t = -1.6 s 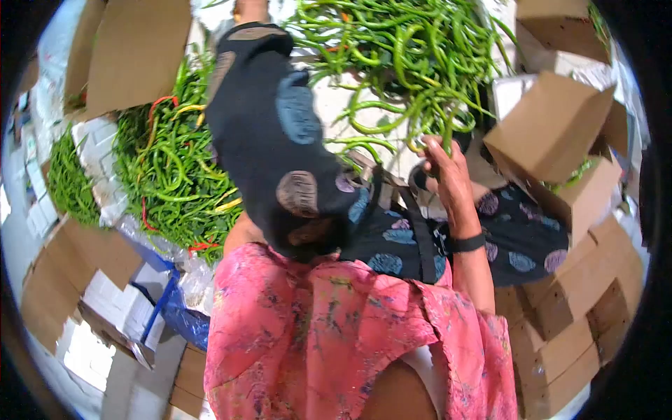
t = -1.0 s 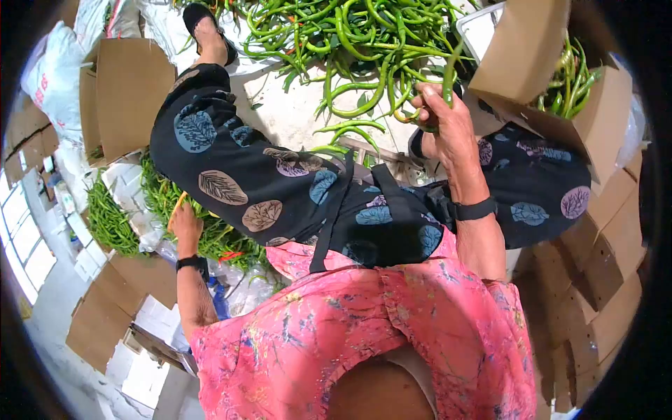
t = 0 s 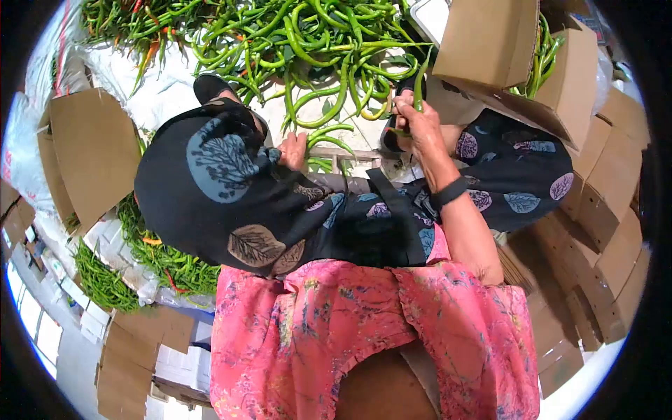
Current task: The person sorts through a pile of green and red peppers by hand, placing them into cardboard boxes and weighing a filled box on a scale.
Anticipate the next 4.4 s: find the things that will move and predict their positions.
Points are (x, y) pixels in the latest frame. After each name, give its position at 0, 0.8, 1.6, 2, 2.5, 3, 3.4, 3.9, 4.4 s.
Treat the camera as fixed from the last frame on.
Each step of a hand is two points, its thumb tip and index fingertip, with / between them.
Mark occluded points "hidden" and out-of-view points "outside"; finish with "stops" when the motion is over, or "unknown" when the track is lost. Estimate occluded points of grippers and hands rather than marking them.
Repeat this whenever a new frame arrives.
dark green pepper bunch: (419, 86) hidden (395, 85) (396, 56) (416, 38) (453, 7) (343, 101) (383, 93) (354, 70)
small bunch of green peppers: hidden (310, 138) (292, 125) (295, 99) (309, 99) (300, 94) (312, 125) hidden hidden
left hand: (300, 146)/(302, 139) (321, 148)/(316, 141) (310, 137)/(305, 143) (306, 121)/(301, 107) (317, 126)/(312, 115) (315, 128)/(311, 112) (314, 153)/(312, 141) (251, 282)/(243, 273) (258, 55)/(243, 36)
right hand: (399, 100)/(397, 101) (368, 122)/(370, 117) (379, 98)/(377, 101) (384, 52)/(382, 54) (374, 38)/(378, 45) (429, 20)/(444, 9) (337, 112)/(333, 113) (379, 91)/(366, 91) (355, 83)/(344, 86)

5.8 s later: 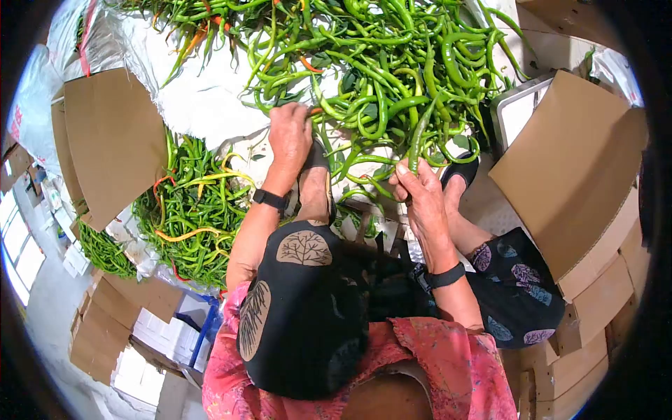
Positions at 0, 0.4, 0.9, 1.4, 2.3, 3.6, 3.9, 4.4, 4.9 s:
dark green pepper bunch: (418, 136) (395, 137) (402, 129) (406, 131) (536, 173) (461, 141) (463, 138) (462, 140) (477, 137)
left hand: (306, 119)/(305, 107) (288, 126)/(284, 111) (351, 164)/(355, 155) (339, 116)/(338, 107) (286, 64)/(284, 61) (396, 142)/(404, 146) (431, 172)/(432, 171) (360, 103)/(371, 89) (230, 233)/(240, 220)
right hand: (401, 165)/(395, 165) (379, 170)/(379, 168) (389, 155)/(383, 151) (382, 154)/(384, 140) (515, 169)/(516, 144) (438, 160)/(438, 141) (439, 150)/(438, 133) (436, 149)/(436, 141) (450, 144)/(451, 136)

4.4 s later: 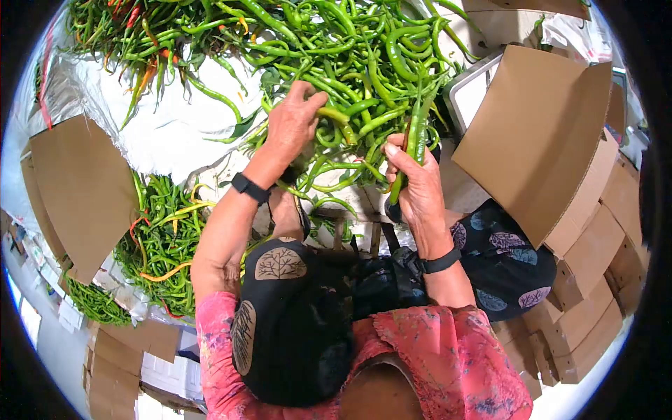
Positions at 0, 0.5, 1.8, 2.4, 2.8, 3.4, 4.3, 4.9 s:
dark green pepper bunch: (416, 134) (430, 129) (373, 117) (374, 123) (381, 128) (366, 136) (397, 107) (390, 123)
long curved red pepper: hidden hidden outside (147, 70) (212, 87) (238, 65) (395, 126) (364, 155)
slender red pepper: hidden hidden (148, 4) (184, 60) (243, 71) (244, 55) (408, 140) (224, 204)
left hand: (312, 115)/(322, 101) (212, 264)/(219, 249) (146, 23)/outside (210, 125)/(182, 101) (220, 146)/(220, 137) (269, 102)/(256, 97) (342, 150)/(351, 117) (245, 148)/(237, 134)
right hand: (392, 148)/(391, 140) (404, 141)/(405, 133) (351, 134)/(357, 128) (350, 149)/(352, 142) (354, 151)/(357, 145) (340, 159)/(342, 153) (357, 139)/(353, 128) (361, 146)/(363, 130)

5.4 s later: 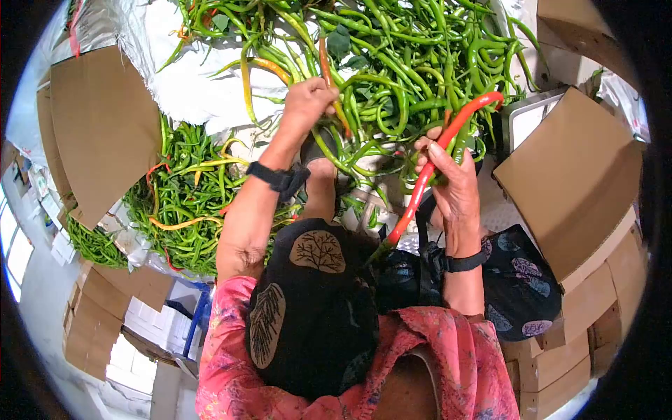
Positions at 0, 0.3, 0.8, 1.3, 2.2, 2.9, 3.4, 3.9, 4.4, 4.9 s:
dark green pepper bunch: (460, 139) (464, 137) (463, 135) (461, 136) (454, 134) (457, 132) (455, 131) (450, 129) stops
long curved red pepper: (433, 160) (440, 160) (437, 159) (439, 145) (434, 124) (439, 144) (438, 144) (432, 143) stops
long orange-green pepper: (330, 86) (321, 90) (318, 84) (257, 145) (210, 205) stops
pair of yellow-green peppers: (257, 76) (257, 76) (257, 76) (257, 76) (386, 72) (444, 168) (444, 168) (439, 166) stops
bunch of pale green peppers: hidden hidden hidden hidden hidden hidden (306, 76) (324, 93) (305, 76) (282, 20)
left hand: (336, 91)/(334, 94) (311, 86)/(328, 76) (304, 85)/(335, 70) (235, 147)/(228, 137) (390, 111)/(395, 91) (300, 90)/(296, 88) (279, 59)/(290, 42) (310, 116)/(322, 109) (320, 84)/(320, 85) (308, 27)/(300, 26)
right hand: (437, 147)/(434, 132) (450, 138)/(444, 128) (443, 138)/(438, 128) (436, 140)/(435, 130) (419, 152)/(424, 130) (425, 154)/(428, 139) (428, 153)/(431, 136) (426, 152)/(425, 137) stops

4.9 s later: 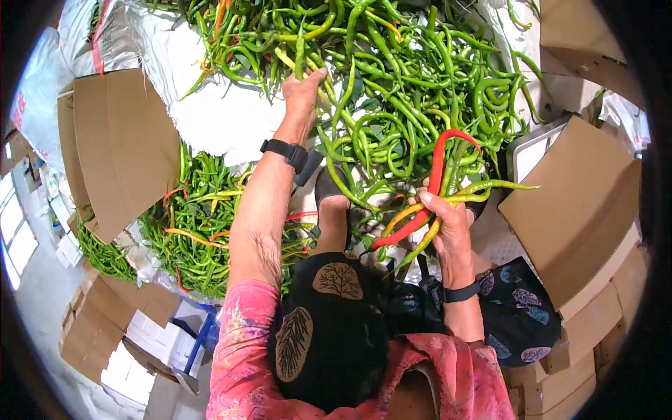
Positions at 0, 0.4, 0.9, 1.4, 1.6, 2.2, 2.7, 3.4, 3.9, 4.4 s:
dark green pepper bunch: (453, 170) (453, 172) (470, 175) (502, 203) (523, 221) (532, 299) hidden (607, 266) hidden hidden
long curved red pepper: (435, 184) (433, 184) (447, 192) (483, 221) (502, 237) (508, 309) hidden (595, 275) (595, 264) (595, 264)
pair of yellow-green peppers: (441, 205) (439, 205) (456, 210) (485, 233) (499, 246) (510, 313) hidden (602, 273) (583, 274) (583, 274)
bunch of pale green peppers: (300, 61) (313, 125) (350, 143) (299, 141) (224, 212) (216, 255) hidden hidden hidden hidden
left hand: (325, 70)/(317, 68) (321, 133)/(333, 137) (347, 180)/(353, 171) (310, 177)/(314, 169) (236, 235)/(235, 226) (224, 274)/(227, 272) (281, 234)/(288, 223) (281, 218)/(286, 208) (266, 229)/(273, 219) (210, 195)/(222, 175)
right hand: (428, 195)/(429, 179) (428, 195)/(428, 180) (435, 200)/(438, 187) (470, 223)/(468, 204) (493, 234)/(490, 214) (509, 315)/(509, 294) unknown

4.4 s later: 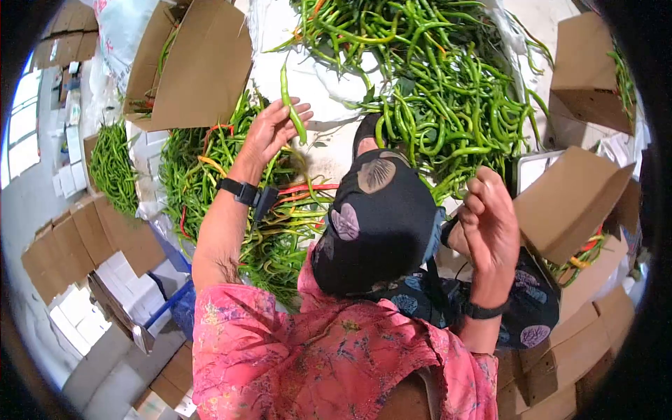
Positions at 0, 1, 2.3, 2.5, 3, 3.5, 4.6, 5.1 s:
curved yellow-green pepper: hidden (386, 41) (481, 125) (481, 124) (489, 141) (526, 131) (514, 152) (523, 158)
long green pepper with orange tip: hidden hidden hidden hidden (466, 88) (510, 118) (511, 129) (519, 138)
tangled handful of green peppers: hidden hidden hidden hidden hidden hidden (411, 31) (404, 61)
left hand: (287, 106)/(298, 101) (354, 51)/(364, 39) (441, 48)/(442, 53) (443, 41)/(444, 45) (476, 143)/(466, 150) (449, 109)/(450, 112) (410, 30)/(405, 32) (397, 38)/(397, 39)
right hand: (491, 184)/(480, 169) (446, 153)/(437, 150) (475, 133)/(471, 134) (474, 134)/(471, 135) (489, 133)/(480, 128) (516, 139)/(505, 133) (502, 136)/(497, 135) (513, 139)/(508, 137)

